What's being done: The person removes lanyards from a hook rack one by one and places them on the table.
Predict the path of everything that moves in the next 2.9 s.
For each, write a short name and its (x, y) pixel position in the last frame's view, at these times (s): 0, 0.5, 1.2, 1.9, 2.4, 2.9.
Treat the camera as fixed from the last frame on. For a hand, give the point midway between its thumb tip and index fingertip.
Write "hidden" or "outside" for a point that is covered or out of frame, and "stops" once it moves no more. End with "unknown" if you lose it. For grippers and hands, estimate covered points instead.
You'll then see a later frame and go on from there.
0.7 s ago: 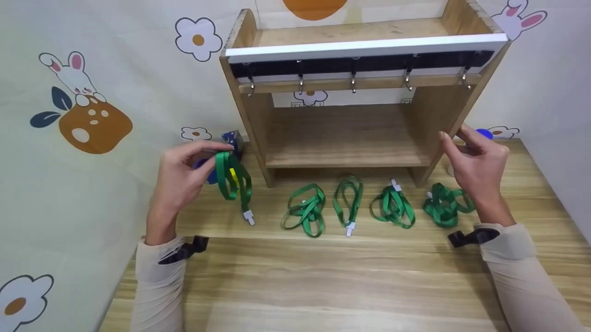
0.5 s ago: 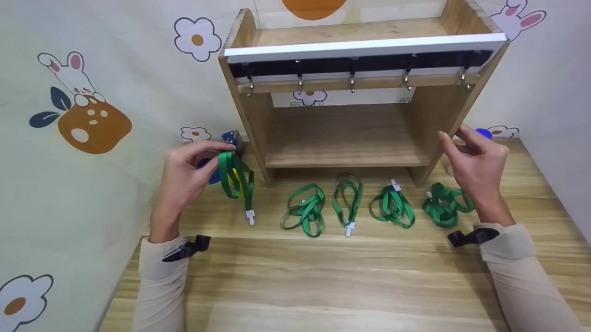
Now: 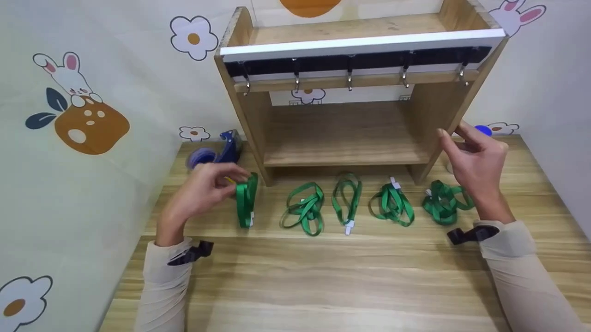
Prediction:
green lanyard with white clip: (247, 200) (256, 205) (263, 203) (262, 196) (261, 193) (257, 184)
left hand: (241, 186) (244, 190) (260, 188) (263, 215) (264, 216) (264, 210)

